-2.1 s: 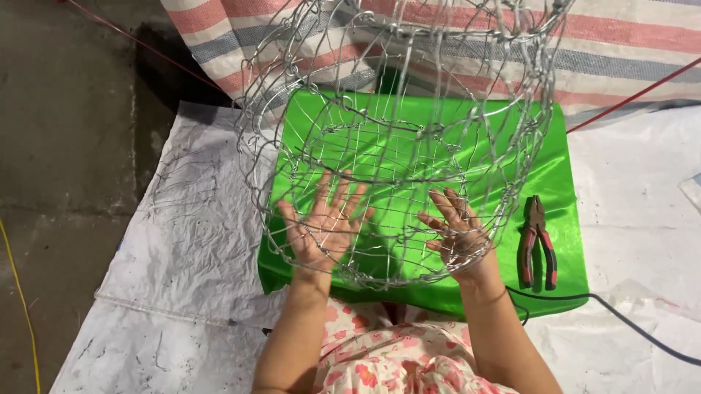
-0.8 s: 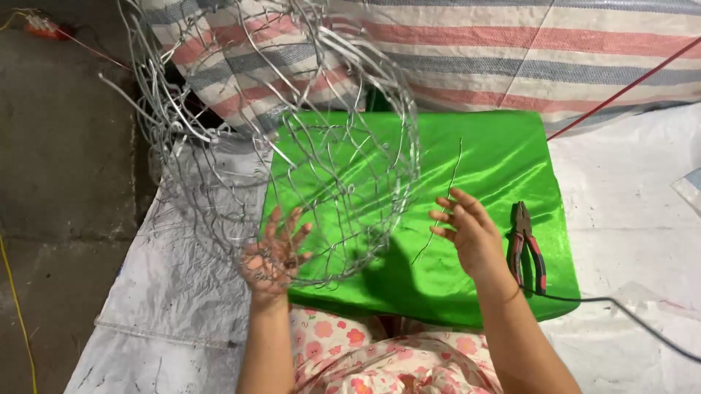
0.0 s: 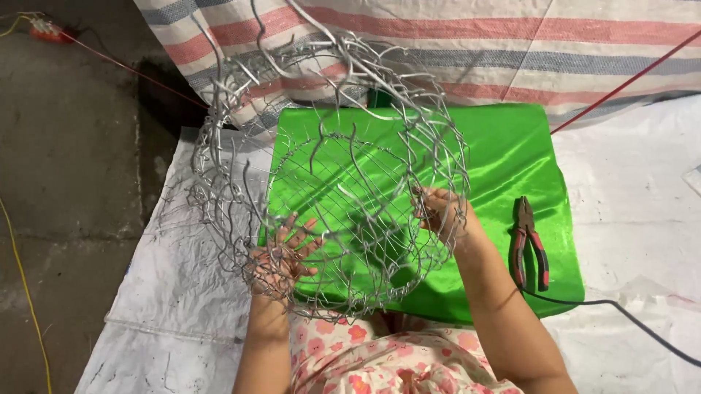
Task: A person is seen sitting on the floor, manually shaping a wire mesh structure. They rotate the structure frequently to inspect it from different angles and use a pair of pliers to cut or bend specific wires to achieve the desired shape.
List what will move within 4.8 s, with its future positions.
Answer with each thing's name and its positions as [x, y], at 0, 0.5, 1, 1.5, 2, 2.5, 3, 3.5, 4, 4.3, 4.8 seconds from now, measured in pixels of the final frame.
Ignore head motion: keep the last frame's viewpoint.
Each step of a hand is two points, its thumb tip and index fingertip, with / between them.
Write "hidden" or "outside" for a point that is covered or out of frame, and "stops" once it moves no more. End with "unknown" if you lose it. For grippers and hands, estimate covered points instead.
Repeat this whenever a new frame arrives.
silver wire mesh basket: [331, 175] [340, 189] [370, 178] [386, 181] [380, 183] [377, 175] [379, 172] [381, 170] [381, 165] [381, 162] [368, 136]
red and black pliers: [528, 242] [528, 242] [528, 242] [528, 242] [528, 242] [528, 242] [528, 232] [472, 306] [429, 327] [457, 315] [483, 271]
left hand: [257, 240]/[294, 212] [260, 251]/[295, 212] [265, 224]/[306, 198] [290, 216]/[318, 202] [268, 203]/[301, 203] [263, 211]/[274, 202] [368, 266]/[361, 253] [404, 257]/[393, 243] [402, 254]/[395, 253] [401, 255]/[395, 245] [387, 207]/[371, 215]
right hand: [425, 195]/[420, 192] [433, 205]/[428, 199] [443, 200]/[438, 188] [520, 221]/[478, 184] [497, 220]/[460, 193] [513, 212]/[539, 201] [514, 231]/[544, 222] [464, 305]/[448, 302] [423, 337]/[403, 313] [451, 322]/[428, 299] [479, 264]/[467, 242]

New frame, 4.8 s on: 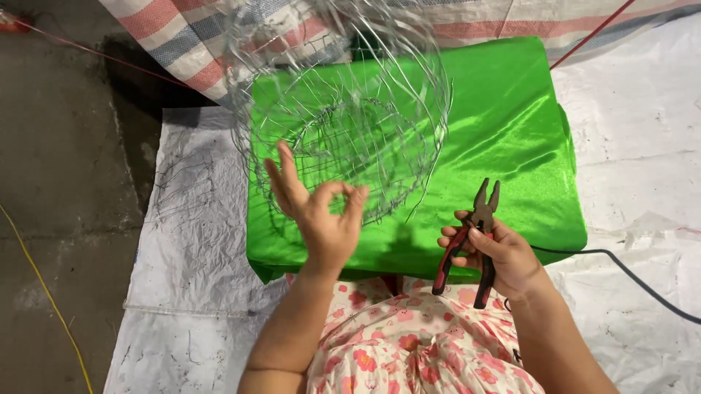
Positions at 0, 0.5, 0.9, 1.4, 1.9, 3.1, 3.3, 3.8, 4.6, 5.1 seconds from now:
silver wire mesh basket: [340, 107] [325, 106] [341, 112] [354, 121] stops
red and black pliers: [473, 239] [476, 211] [480, 197] [477, 194] [485, 216] stops
left hand: [366, 181]/[352, 191] [346, 149]/[329, 161] [373, 186]/[357, 196] [394, 213]/[376, 218] [399, 212]/[381, 216] [398, 213]/[381, 218] [398, 213]/[379, 219] stops
right hand: [473, 231]/[461, 210] [464, 212]/[471, 211] [474, 204]/[468, 177] [471, 206]/[471, 176] [414, 201]/[409, 190] [416, 205]/[412, 193] [416, 197]/[413, 192] [430, 188]/[411, 170] [407, 197]/[408, 203] [407, 194]/[395, 195]

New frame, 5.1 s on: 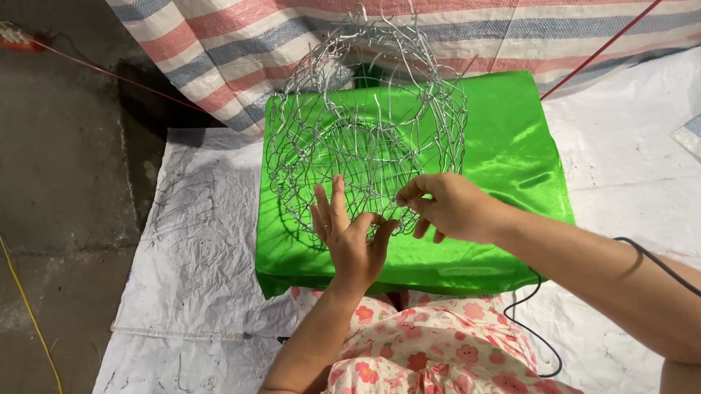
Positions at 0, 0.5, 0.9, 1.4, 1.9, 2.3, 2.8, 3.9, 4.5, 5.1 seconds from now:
silver wire mesh basket: [367, 134] [367, 133] [365, 129] [371, 132] [367, 133] [367, 134] [357, 129] [366, 124] [372, 122] [378, 123]
short loose wire piece: hidden hidden hidden [423, 249] [414, 248] hidden hidden [401, 240] [406, 245] [407, 235]
left hand: [401, 218]/[382, 224] [403, 217]/[385, 225] [400, 214]/[382, 220] [408, 222]/[388, 229] [402, 224]/[383, 232] [397, 226]/[378, 229] [400, 243]/[392, 231] [398, 215]/[393, 221] [400, 215]/[392, 223] [394, 222]/[387, 228]
right hand: [414, 203]/[402, 205] [424, 202]/[414, 193] [431, 201]/[420, 171] [432, 267]/[419, 242] [420, 259]/[412, 258] [413, 240]/[406, 247] [417, 223]/[415, 227] [410, 270]/[398, 268] [398, 238]/[411, 200] [404, 218]/[411, 210]

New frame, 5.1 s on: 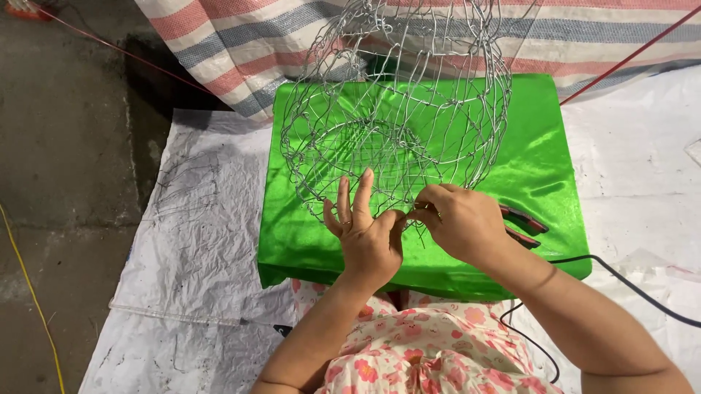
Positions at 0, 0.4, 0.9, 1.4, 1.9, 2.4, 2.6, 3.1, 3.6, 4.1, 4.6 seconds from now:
silver wire mesh basket: [396, 112] [394, 113] [386, 121] [383, 122] [384, 126] [386, 130] [385, 131] [396, 130] [392, 128] [391, 131] [396, 133]
short loose wire piece: [418, 228] hidden hidden hidden [395, 242] hidden hidden hidden hidden hidden hidden
left hand: [407, 214]/[399, 220] [416, 216]/[391, 221] [406, 260]/[396, 258] [409, 251]/[410, 256] [397, 247]/[404, 276] [387, 242]/[389, 261] [385, 243]/[388, 259] [387, 241]/[391, 238] [399, 247]/[400, 226] [397, 257]/[405, 231] [356, 241]/[359, 244]
right hand: [416, 211]/[424, 203] [412, 202]/[415, 197] [405, 219]/[407, 219] [398, 224]/[397, 223] [396, 227]/[393, 228] [396, 240]/[385, 227] [391, 243]/[383, 230] [389, 242]/[381, 228] [395, 231]/[388, 210] [381, 229]/[380, 221] [392, 227]/[386, 208]

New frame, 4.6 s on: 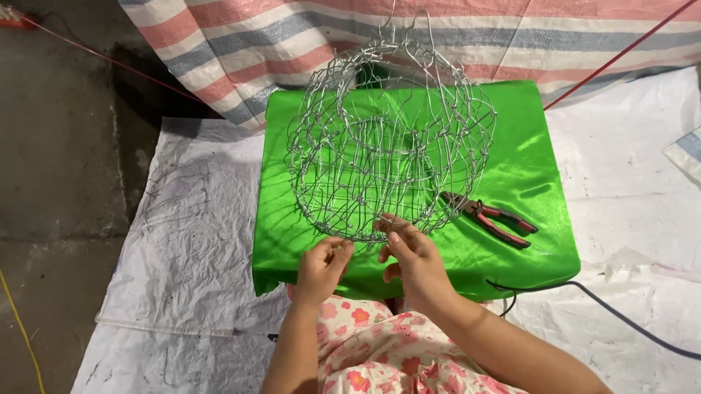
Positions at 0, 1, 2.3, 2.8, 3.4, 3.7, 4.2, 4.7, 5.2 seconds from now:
silver wire mesh basket: [391, 142] [396, 115] [396, 112] [397, 114] [407, 116] [403, 117] [408, 123] [410, 125] [410, 132]
short loose wire piece: hidden [384, 239] [394, 225] hidden hidden hidden hidden hidden hidden
left hand: [353, 248]/[356, 251] [369, 207]/[366, 202] [378, 196]/[380, 198] [381, 199]/[382, 203] [393, 206]/[393, 212] [395, 212]/[395, 217] [403, 220]/[401, 221] [403, 226]/[400, 227] [412, 238]/[410, 230]
right hand: [389, 234]/[383, 216] [374, 275]/[368, 266] [414, 233]/[406, 226] [397, 234]/[396, 217] [397, 226]/[393, 216] [404, 223]/[399, 209] [418, 249]/[425, 224] [415, 224]/[418, 221] [409, 221]/[416, 231]

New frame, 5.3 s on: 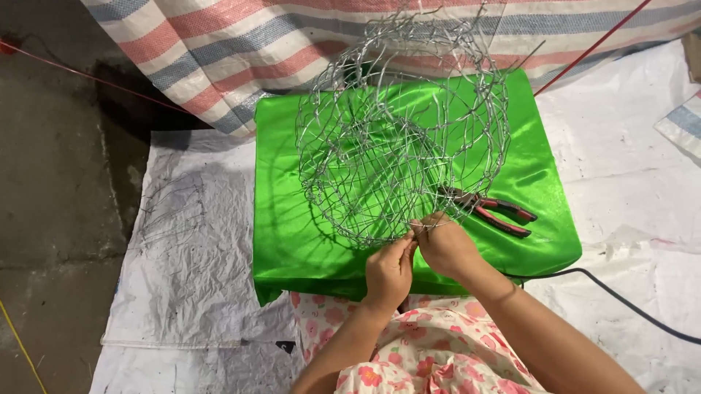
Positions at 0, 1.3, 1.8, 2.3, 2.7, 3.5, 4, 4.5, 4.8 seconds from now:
silver wire mesh basket: [403, 131] [401, 111] [402, 108] [402, 109] [389, 106] [398, 118] [379, 118] [402, 122] [397, 119]
left hand: [415, 243]/[415, 233] [401, 205]/[394, 206] [397, 197]/[395, 198] [397, 199]/[393, 199] [391, 198]/[387, 198] [394, 215]/[387, 208] [421, 242]/[419, 227] [409, 223]/[417, 221] [401, 217]/[411, 214]
right hand: [412, 223]/[418, 236] [428, 220]/[426, 224] [434, 216]/[430, 215] [431, 217]/[425, 217] [514, 168]/[492, 180] [427, 191]/[443, 185] [406, 191]/[420, 187] [426, 200]/[441, 198] [440, 208]/[450, 205]

